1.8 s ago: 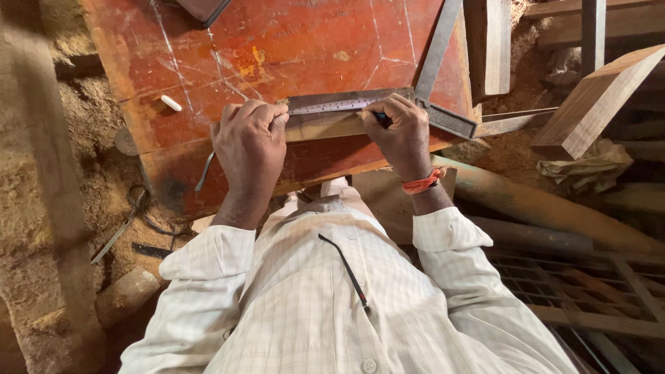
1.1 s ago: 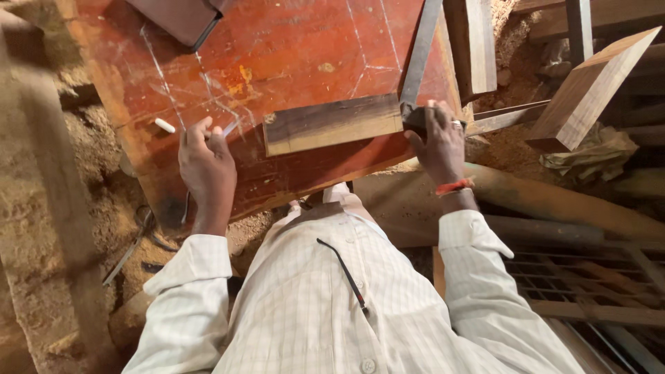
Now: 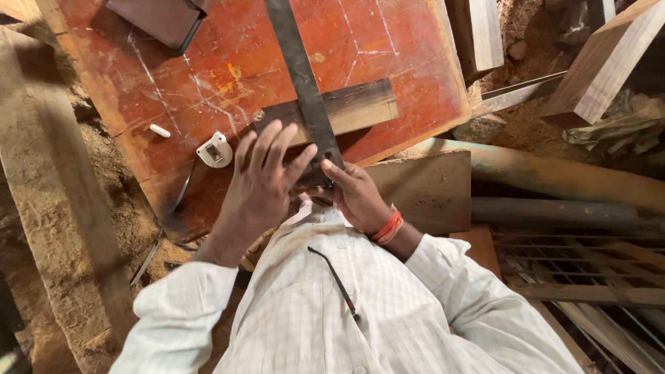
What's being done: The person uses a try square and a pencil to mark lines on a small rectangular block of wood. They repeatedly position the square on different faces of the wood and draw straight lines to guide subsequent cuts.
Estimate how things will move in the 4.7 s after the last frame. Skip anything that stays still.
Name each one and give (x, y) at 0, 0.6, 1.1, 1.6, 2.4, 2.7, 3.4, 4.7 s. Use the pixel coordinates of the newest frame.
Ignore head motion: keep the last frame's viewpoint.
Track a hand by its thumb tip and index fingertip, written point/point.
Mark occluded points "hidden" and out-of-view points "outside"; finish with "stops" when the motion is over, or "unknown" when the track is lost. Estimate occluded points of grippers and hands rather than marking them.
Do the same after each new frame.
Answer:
metal try square: (311, 104) (311, 96) (307, 93) (305, 92) (307, 87) (310, 92) (253, 87) (247, 66)
white tape measure: (215, 153) (215, 153) (215, 153) (215, 153) (215, 153) (215, 153) hidden (191, 178)
short blue pencil: hidden hidden (344, 120) hidden hidden hidden (417, 132) hidden
left hand: (287, 176)/(313, 144) (298, 178)/(321, 134) (296, 181)/(318, 137) (296, 180)/(318, 132) (301, 178)/(322, 133) (296, 177)/(322, 134) (236, 156)/(240, 116) (179, 182)/(173, 155)
right hand: (329, 160)/(312, 162) (348, 175)/(337, 165) (347, 123)/(340, 111) (336, 131)/(335, 121) (328, 99)/(327, 90) (352, 166)/(351, 163) (421, 134)/(415, 120) (338, 123)/(325, 114)

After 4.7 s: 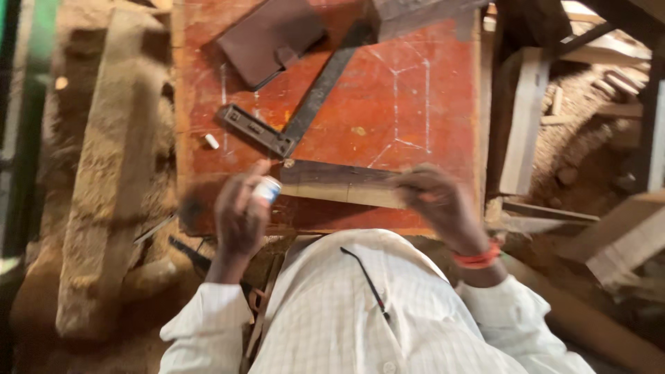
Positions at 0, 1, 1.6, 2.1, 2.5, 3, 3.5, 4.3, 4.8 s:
white tape measure: (266, 191) (358, 165) stops
short blue pencil: hidden (451, 173) (448, 163) (445, 162) (445, 162) (446, 162) (444, 161) (476, 177) (452, 182)
left hand: (259, 191)/(264, 170) (364, 165)/(359, 166) (360, 162)/(363, 160) (358, 161)/(361, 159) (357, 161)/(359, 160) (357, 161)/(360, 158) (356, 161)/(359, 159) stops
right hand: (400, 195)/(393, 184) (433, 169)/(434, 171) (433, 164)/(433, 164) (430, 163)/(432, 163) (429, 164)/(431, 162) (430, 164)/(432, 162) (429, 164)/(431, 162) (482, 170)/(481, 161) (444, 177)/(448, 171)

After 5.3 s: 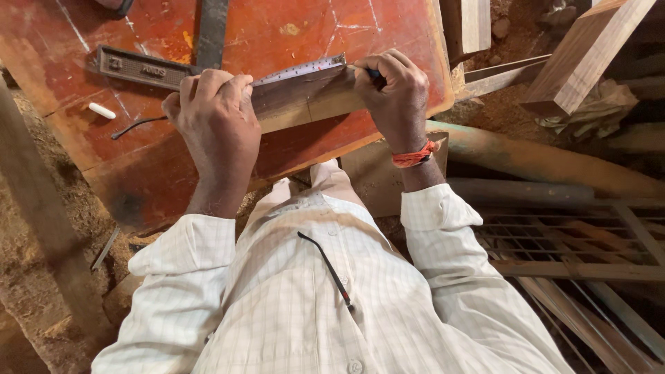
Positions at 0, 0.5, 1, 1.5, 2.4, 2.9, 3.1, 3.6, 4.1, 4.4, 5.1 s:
white tape measure: (249, 85) (252, 84) (251, 85) (252, 86) (193, 109) (204, 104) (210, 100) (210, 97) (213, 97) (205, 99) (203, 104)
short blue pencil: (372, 73) (374, 72) (375, 74) (391, 72) (357, 64) (327, 59) (328, 60) (405, 11) (405, 17) (364, 44) (281, 99)
left hand: (245, 93)/(250, 88) (245, 93)/(249, 87) (245, 96)/(249, 90) (248, 97)/(250, 91) (212, 99)/(209, 91) (226, 95)/(226, 88) (230, 93)/(226, 84) (221, 91)/(219, 81) (222, 91)/(221, 86) (219, 93)/(219, 89) (220, 95)/(219, 93)
right hand: (362, 70)/(363, 65) (363, 70)/(364, 66) (363, 72)/(362, 68) (378, 68)/(375, 65) (358, 73)/(346, 67) (304, 62)/(305, 58) (310, 62)/(306, 60) (423, 7)/(410, 4) (399, 7)/outside (331, 42)/(325, 37) (269, 96)/(270, 93)

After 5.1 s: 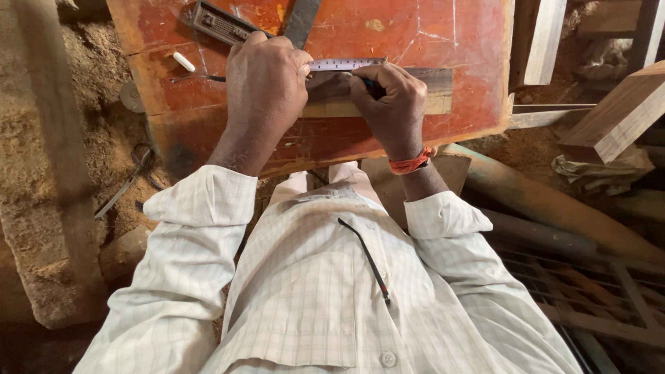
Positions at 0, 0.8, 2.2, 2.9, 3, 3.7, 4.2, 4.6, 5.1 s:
two-toned rectangular wood block: (364, 93) (364, 93) (364, 93) (364, 93) (364, 93) (364, 93) (364, 93) (356, 95) (349, 98)
metal try square: (300, 23) (300, 23) (309, 24) (316, 18) (315, 16) (304, 93) (371, 84) (365, 50) (362, 54)
white tape measure: (308, 68) (312, 67) (277, 127) stops
short blue pencil: (368, 82) (367, 81) (514, 148) (512, 171) (504, 169) (457, 162) hidden hidden hidden
left hand: (308, 66)/(307, 64) (308, 65)/(307, 64) (249, 82)/(252, 35) (268, 84)/(269, 39) (268, 86)/(272, 40) (273, 184)/(264, 133) (343, 156)/(375, 127) (363, 153)/(387, 94) (365, 152)/(389, 95)
right hand: (357, 77)/(359, 74) (356, 78)/(358, 75) (519, 153)/(521, 150) (513, 167)/(519, 161) (500, 165)/(505, 156) (451, 161)/(450, 147) (395, 156)/(379, 159) (391, 129)/(383, 143) (391, 131)/(381, 143)

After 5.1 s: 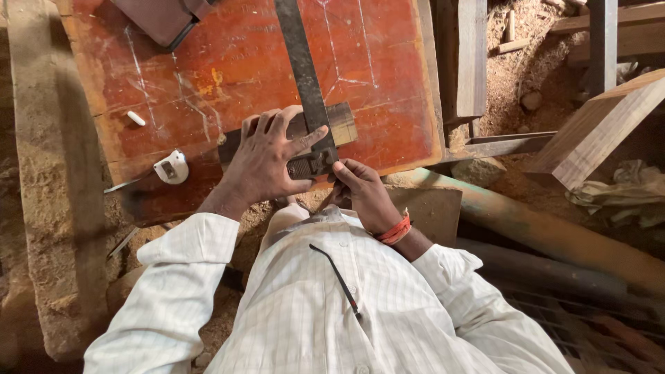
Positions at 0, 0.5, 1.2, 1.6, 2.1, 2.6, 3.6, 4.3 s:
metal try square: (310, 98) (309, 95) (306, 97) (306, 100) (304, 98) (305, 102) (509, 110) (341, 138)
short blue pencil: hidden (364, 155) hidden hidden hidden (376, 162) hidden hidden
left hand: (312, 185)/(325, 132) (305, 182)/(324, 131) (305, 184)/(321, 133) (304, 184)/(320, 130) (305, 185)/(320, 131) (302, 182)/(313, 141) (294, 161)/(323, 150) (292, 168)/(278, 102)
right hand: (339, 163)/(332, 175) (362, 168)/(352, 162) (331, 117)/(329, 110) (334, 126)/(332, 122) (326, 108)/(326, 104) (370, 173)/(361, 170) (482, 173)/(472, 165) (377, 183)/(363, 184)

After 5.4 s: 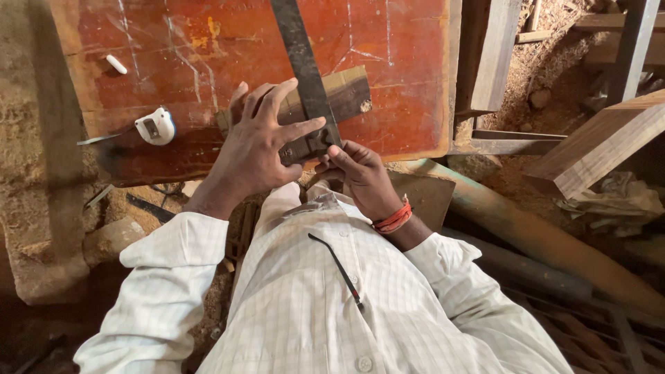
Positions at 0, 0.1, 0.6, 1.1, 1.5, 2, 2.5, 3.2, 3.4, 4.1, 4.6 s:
two-toned rectangular wood block: (296, 105) (292, 106) (290, 108) (285, 109) (282, 109) (285, 107) (291, 110) stops
metal try square: (310, 85) (309, 87) (308, 88) (303, 86) (304, 86) (303, 80) (310, 86) (327, 82) stops
short blue pencil: hidden hidden (357, 140) (337, 114) (350, 130) (366, 148) (380, 165) (361, 113) stops
left hand: (301, 167)/(322, 128) (312, 165)/(322, 126) (300, 168)/(321, 130) (296, 169)/(317, 126) (299, 173)/(316, 127) (299, 178)/(316, 128) (301, 167)/(320, 129) (314, 161)/(340, 121) stops
right hand: (336, 148)/(327, 154) (337, 148)/(326, 155) (355, 152)/(346, 147) (342, 120)/(337, 107) (334, 93)/(328, 87) (332, 88)/(326, 83) (382, 168)/(379, 158) (369, 116)/(366, 107) (368, 113)/(365, 105) (361, 120)/(362, 113) (356, 120)/(359, 117)

